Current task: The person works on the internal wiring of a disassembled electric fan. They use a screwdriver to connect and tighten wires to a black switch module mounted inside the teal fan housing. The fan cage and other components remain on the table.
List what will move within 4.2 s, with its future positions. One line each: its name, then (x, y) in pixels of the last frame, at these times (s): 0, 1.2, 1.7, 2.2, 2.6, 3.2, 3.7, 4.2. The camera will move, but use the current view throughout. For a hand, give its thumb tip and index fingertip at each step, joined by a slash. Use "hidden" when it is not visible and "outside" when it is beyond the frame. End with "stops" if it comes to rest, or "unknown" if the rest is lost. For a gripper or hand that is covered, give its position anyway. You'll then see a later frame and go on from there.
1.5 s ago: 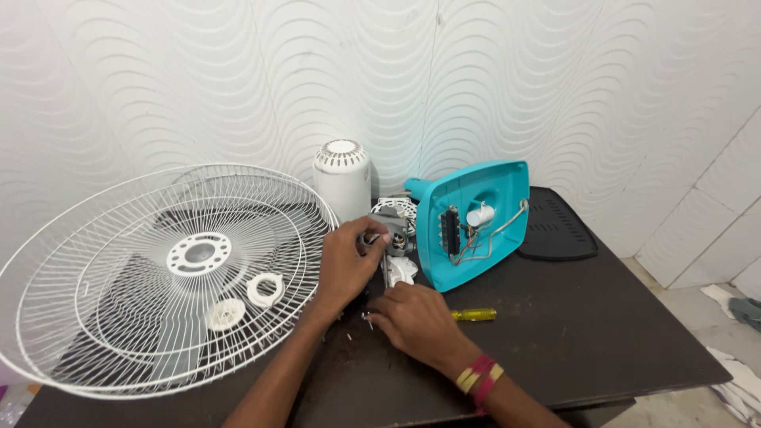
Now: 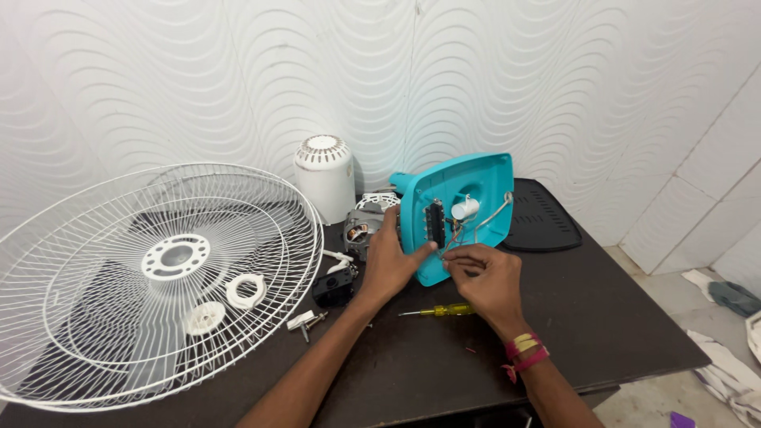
left hand: (433, 245)/(407, 210) (434, 254)/(407, 227) (434, 255)/(407, 226) (432, 256)/(407, 223) (423, 251)/(404, 214) (407, 248)/(397, 213) (407, 246)/(396, 213) (414, 250)/(398, 220)
right hand: (448, 260)/(447, 252) (441, 262)/(444, 260) (439, 261)/(448, 264) (437, 264)/(445, 269) (427, 273)/(440, 268) (423, 271)/(429, 264) stops

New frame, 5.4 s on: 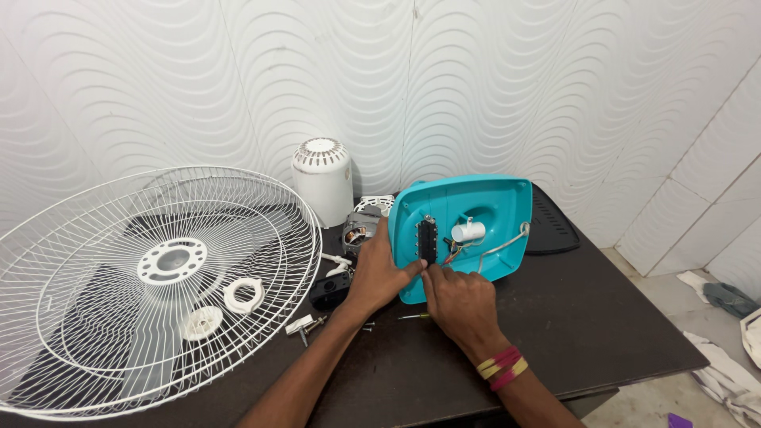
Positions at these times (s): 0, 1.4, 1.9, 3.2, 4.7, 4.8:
yellow screwdriver: (422, 315) (422, 315) (422, 315) (463, 287) (448, 303) (448, 301)
right hand: (425, 273)/(435, 283) (426, 274)/(435, 280) (428, 275)/(434, 278) (465, 292)/(469, 282) (449, 308)/(461, 300) (450, 306)/(466, 297)

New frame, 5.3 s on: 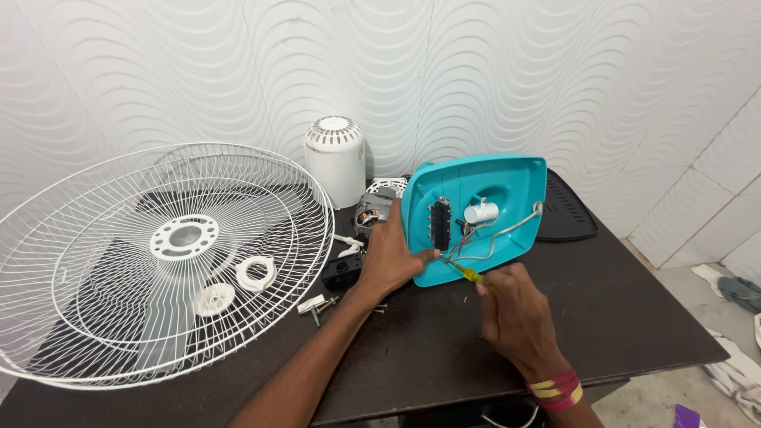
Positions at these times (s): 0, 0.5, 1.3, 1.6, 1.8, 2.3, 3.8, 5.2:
yellow screwdriver: (472, 277) (475, 280) (474, 278) (474, 277) (475, 277) (473, 277) (450, 281) (486, 245)
left hand: (438, 253)/(412, 206) (437, 254)/(411, 207) (437, 255)/(413, 204) (438, 254)/(412, 207) (436, 254)/(412, 204) (436, 254)/(411, 204) (420, 243)/(404, 211) (432, 252)/(445, 226)
right hand: (480, 283)/(488, 276) (476, 287)/(486, 276) (476, 279)/(500, 293) (476, 284)/(489, 277) (471, 281)/(501, 292) (473, 280)/(498, 293) (455, 287)/(461, 309) (481, 238)/(475, 222)

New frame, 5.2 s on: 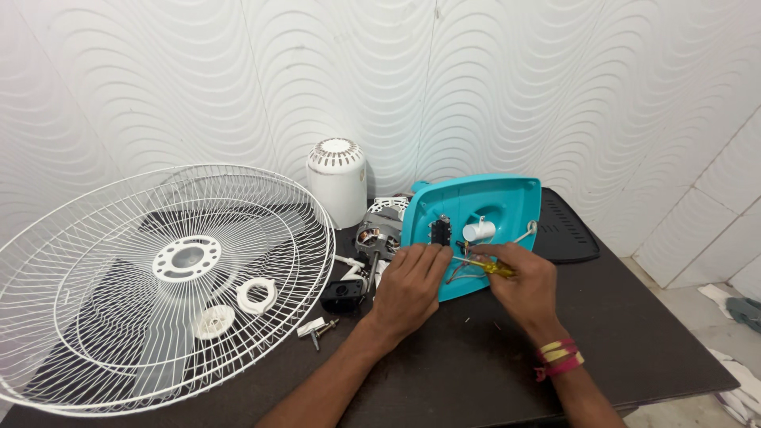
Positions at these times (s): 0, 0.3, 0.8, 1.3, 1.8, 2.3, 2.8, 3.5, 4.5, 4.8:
yellow screwdriver: (489, 266) (511, 262) (493, 282) (497, 277) (506, 264) (530, 253) (506, 275) (490, 306) (501, 300) (493, 298)
left hand: (434, 274)/(447, 248) (437, 277)/(448, 252) (443, 283)/(447, 270) (480, 315)/(481, 284) (450, 305)/(470, 299) (436, 317)/(477, 309) (441, 297)/(461, 295) (454, 291)/(462, 288) (442, 290)/(457, 288) (444, 291)/(462, 288)
right hand: (483, 260)/(477, 244) (493, 261)/(490, 256) (481, 287)/(481, 276) (490, 289)/(492, 284) (509, 273)/(521, 256) (534, 252)/(531, 251) (506, 285)/(509, 272) (468, 299)/(474, 282) (482, 297)/(483, 295) (473, 298)/(475, 293)

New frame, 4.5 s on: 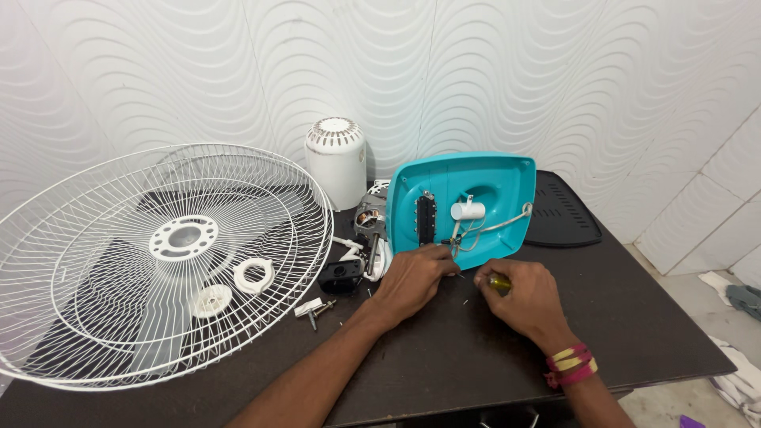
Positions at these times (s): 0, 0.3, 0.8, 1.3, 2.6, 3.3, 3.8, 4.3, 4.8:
yellow screwdriver: (497, 282) (489, 280) (488, 283) (481, 290) (491, 289) (490, 273) stops
left hand: (438, 271)/(453, 270) (441, 273)/(458, 270) (440, 273)/(458, 271) (442, 273)/(461, 268) (431, 268)/(432, 265) (453, 265)/(454, 254) (456, 269)/(452, 263) (443, 254)/(441, 246) (459, 274)/(454, 266)
right hand: (479, 279)/(480, 277) (469, 280)/(472, 275) (472, 282)/(470, 272) (465, 281)/(469, 279) (464, 282)/(477, 269) (467, 267)/(466, 257) (465, 270)/(464, 262) stops

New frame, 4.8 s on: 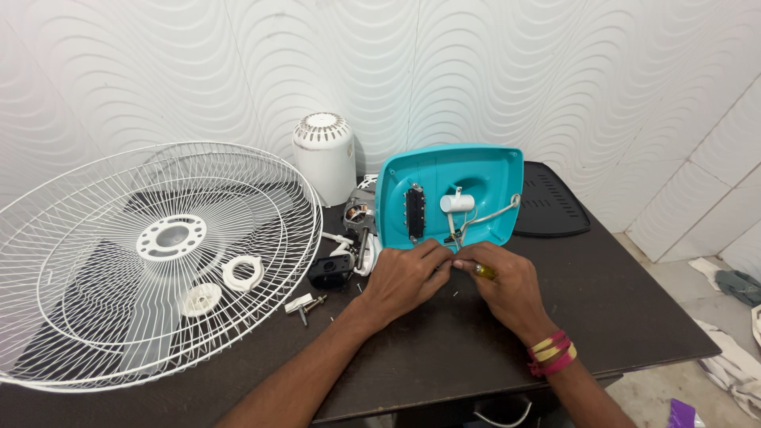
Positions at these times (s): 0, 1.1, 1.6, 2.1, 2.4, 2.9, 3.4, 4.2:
yellow screwdriver: (479, 269) (480, 268) (481, 271) (480, 280) (481, 278) (495, 264) (516, 247) (483, 239)
left hand: (449, 266)/(444, 258) (451, 264)/(448, 254) (454, 275)/(455, 266) (430, 269)/(459, 255) (424, 273)/(451, 258) (426, 276)/(454, 271) (422, 280)/(452, 275) (425, 281)/(452, 279)
right hand: (458, 263)/(458, 256) (460, 261)/(460, 256) (466, 267)/(463, 258) (484, 284)/(455, 268) (483, 284)/(459, 270) (489, 264)/(481, 256) (532, 233)/(526, 221) (498, 196)/(481, 224)

